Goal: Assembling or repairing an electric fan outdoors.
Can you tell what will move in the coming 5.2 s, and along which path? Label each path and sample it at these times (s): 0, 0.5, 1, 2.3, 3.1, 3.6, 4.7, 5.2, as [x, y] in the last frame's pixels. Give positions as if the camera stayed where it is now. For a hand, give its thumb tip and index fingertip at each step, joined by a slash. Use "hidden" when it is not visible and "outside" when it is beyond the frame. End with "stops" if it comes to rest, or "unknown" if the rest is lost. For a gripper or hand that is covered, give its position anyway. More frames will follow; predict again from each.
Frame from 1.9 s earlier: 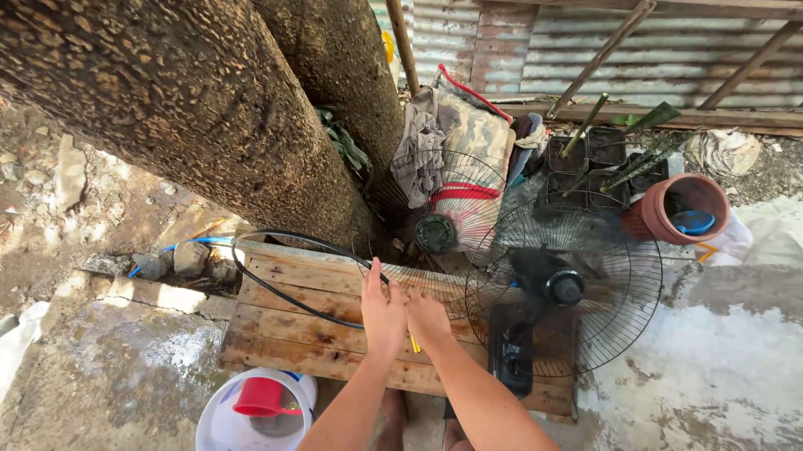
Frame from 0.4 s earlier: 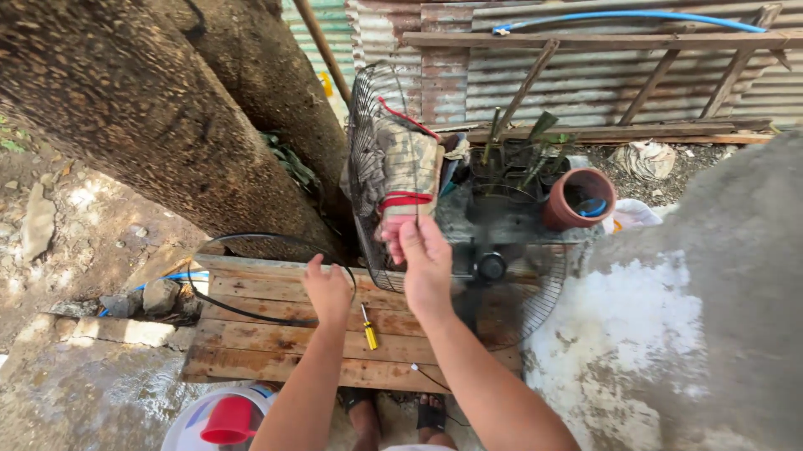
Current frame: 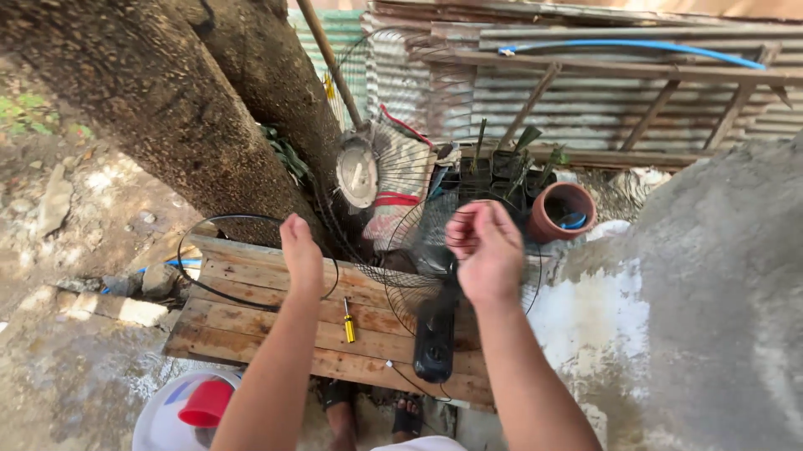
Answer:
black wire front fan grille: [376, 169] [339, 205] [295, 203] [190, 351] [212, 343] [201, 317] [348, 266] [355, 252]
black plastic grille rim ring: [257, 263] [257, 263] [257, 263] [257, 263] [202, 283] [215, 312] [347, 271] [357, 256]
left hand: [298, 220]/[295, 215] [213, 245]/[246, 259] [126, 331]/[183, 283] [141, 346]/[124, 339] [120, 378]/[110, 367] [104, 365]/[101, 342] [209, 297]/[234, 271] [247, 287]/[239, 263]
right hand: [488, 207]/[471, 214] [477, 219]/[467, 217] [418, 233]/[416, 229] [173, 412]/[175, 381] [213, 311]/[206, 298] [271, 387]/[262, 384] [393, 397]/[371, 389] [420, 376]/[387, 366]

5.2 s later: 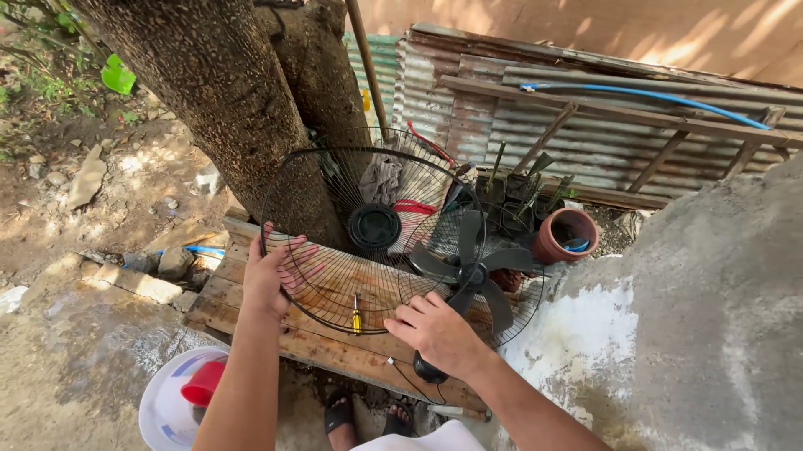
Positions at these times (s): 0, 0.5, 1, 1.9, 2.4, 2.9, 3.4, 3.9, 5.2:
black wire front fan grille: [374, 228] [385, 243] [364, 238] [364, 238] [359, 248] [363, 241] [364, 254] [370, 220] [322, 191]
black plastic grille rim ring: [371, 239] [356, 251] [345, 244] [344, 231] [346, 245] [355, 233] [340, 243] [346, 207] [310, 191]
left hand: [279, 247]/[274, 227] [286, 232]/[284, 213] [313, 198]/[316, 171] [311, 181]/[312, 162] [325, 184]/[337, 164] [281, 176]/[282, 161] [314, 177]/[317, 162] [267, 178]/[267, 167] [258, 141]/[257, 122]
right hand: [416, 334]/[390, 322] [403, 231]/[400, 216] [358, 162]/[347, 149] [392, 148]/[386, 146] [366, 172]/[354, 161] [423, 145]/[414, 133] [372, 166]/[354, 152] [439, 129]/[424, 117] [407, 135]/[391, 117]

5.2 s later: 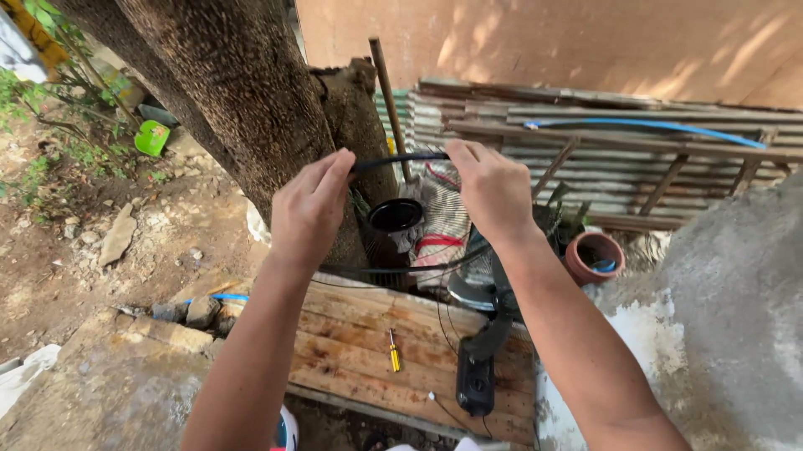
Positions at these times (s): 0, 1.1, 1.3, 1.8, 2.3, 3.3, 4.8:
black wire front fan grille: [395, 215] [424, 191] [426, 186] [428, 191] stops
black plastic grille rim ring: [395, 213] [418, 187] [420, 181] [428, 184] [435, 185] stops
left hand: [344, 174]/[348, 157] [316, 196]/[310, 192] [318, 220]/[314, 218] [329, 239]/[326, 238] [345, 259]/[339, 248] [336, 248]/[335, 248] [333, 243]/[330, 242]
right hand: [466, 164]/[452, 149] [529, 144]/[526, 134] [539, 135]/[539, 128] [543, 146]/[542, 141] [552, 156]/[547, 148] [542, 175]/[538, 168] [547, 179]/[541, 174]

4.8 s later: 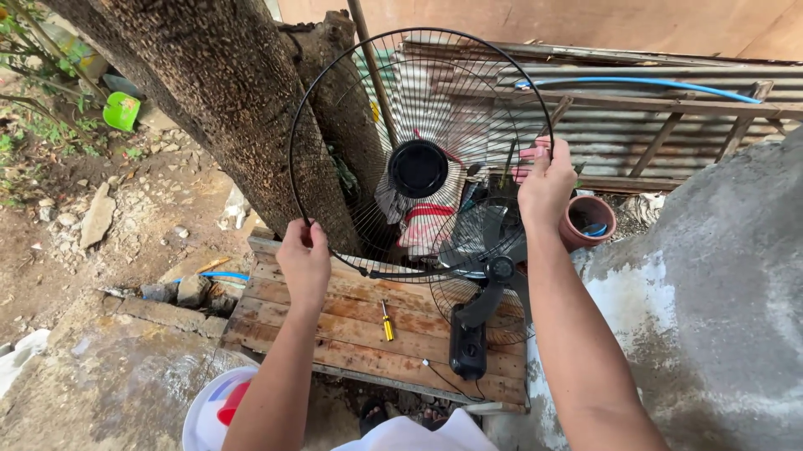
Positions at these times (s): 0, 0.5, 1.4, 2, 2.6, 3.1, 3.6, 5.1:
black wire front fan grille: [418, 168] [419, 162] [423, 144] [418, 135] [381, 130] [383, 135] [376, 137] [373, 137]
black plastic grille rim ring: [420, 153] [421, 144] [427, 124] [418, 121] [373, 111] [379, 120] [370, 118] [367, 120]
left hand: [317, 226]/[314, 225] [344, 244]/[313, 217] [377, 259]/[349, 234] [356, 241]/[330, 215] [323, 234]/[298, 213] [321, 236]/[301, 216] [318, 237]/[298, 216] [312, 234]/[291, 216]
right hand: [540, 146]/[533, 142] [543, 144]/[538, 137] [552, 149]/[548, 140] [533, 160]/[532, 148] [495, 186]/[498, 151] [495, 178]/[499, 156] [490, 188]/[501, 177] [488, 204]/[501, 192]

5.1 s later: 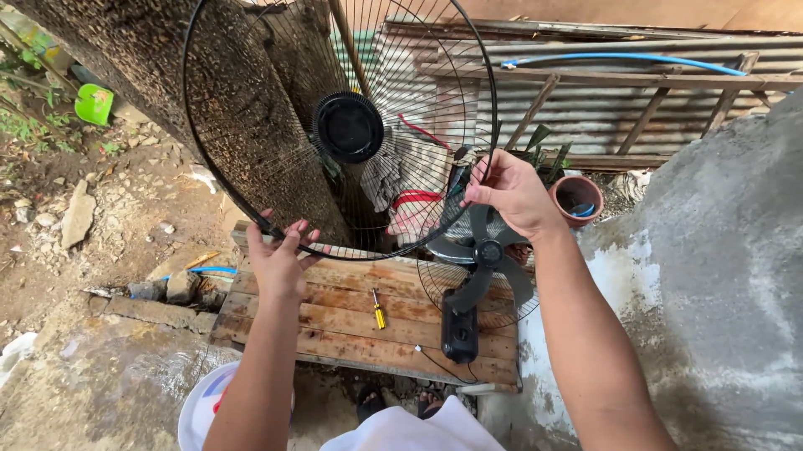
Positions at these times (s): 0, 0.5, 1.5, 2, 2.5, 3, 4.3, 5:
black wire front fan grille: [346, 127] [342, 130] [346, 113] [375, 116] [375, 121] [375, 136] [390, 123] [403, 119]
black plastic grille rim ring: [339, 109] [326, 100] [329, 80] [371, 87] [368, 105] [367, 120] [386, 108] [404, 102]
left hand: [292, 230]/[270, 213] [296, 234]/[273, 221] [307, 223]/[281, 214] [297, 225]/[294, 217] [299, 225]/[293, 228] [303, 222]/[296, 228] [315, 223]/[300, 219] [317, 216]/[305, 224]
right hand: [469, 191]/[481, 177] [466, 182]/[477, 170] [427, 205]/[436, 199] [455, 199]/[465, 193] [454, 207]/[463, 204] [449, 219]/[456, 214] [455, 213]/[461, 210] [457, 213]/[467, 210]

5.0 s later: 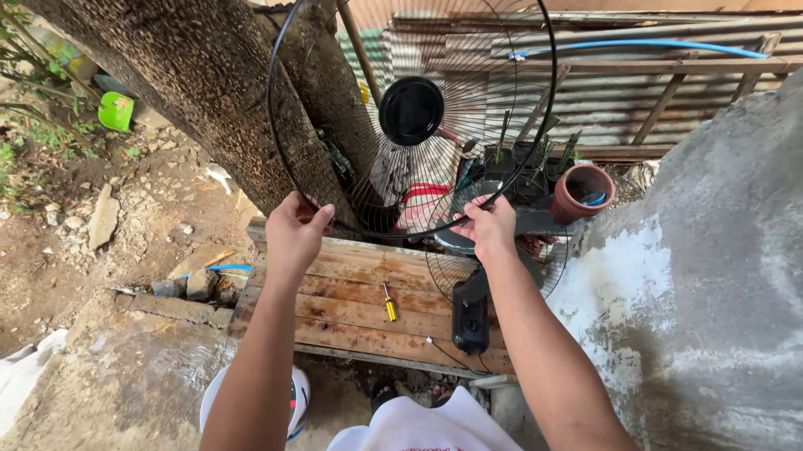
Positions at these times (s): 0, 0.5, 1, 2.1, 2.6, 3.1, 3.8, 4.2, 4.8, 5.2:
black wire front fan grille: [412, 110] [406, 118] [396, 125] [396, 113] [390, 125] [389, 133] [403, 145] [423, 150] [420, 137] [431, 169]
black plastic grille rim ring: [412, 93] [402, 100] [391, 113] [396, 101] [388, 111] [387, 119] [400, 135] [424, 142] [412, 143] [403, 170]
left hand: [328, 206]/[317, 214] [333, 205]/[329, 212] [323, 190]/[320, 201] [313, 190]/[303, 200] [289, 185]/[284, 188] [296, 196]/[289, 200] [313, 207]/[304, 217] [357, 177]/[335, 165] [354, 113]/[360, 107] [303, 181]/[315, 184]
right hand: [465, 204]/[474, 200] [469, 204]/[477, 202] [459, 210]/[464, 208] [457, 201]/[466, 200] [455, 206]/[465, 205] [475, 192]/[481, 189] [517, 112]/[516, 105] [529, 119]/[533, 119] [429, 215]/[440, 202] [524, 162]/[518, 165]

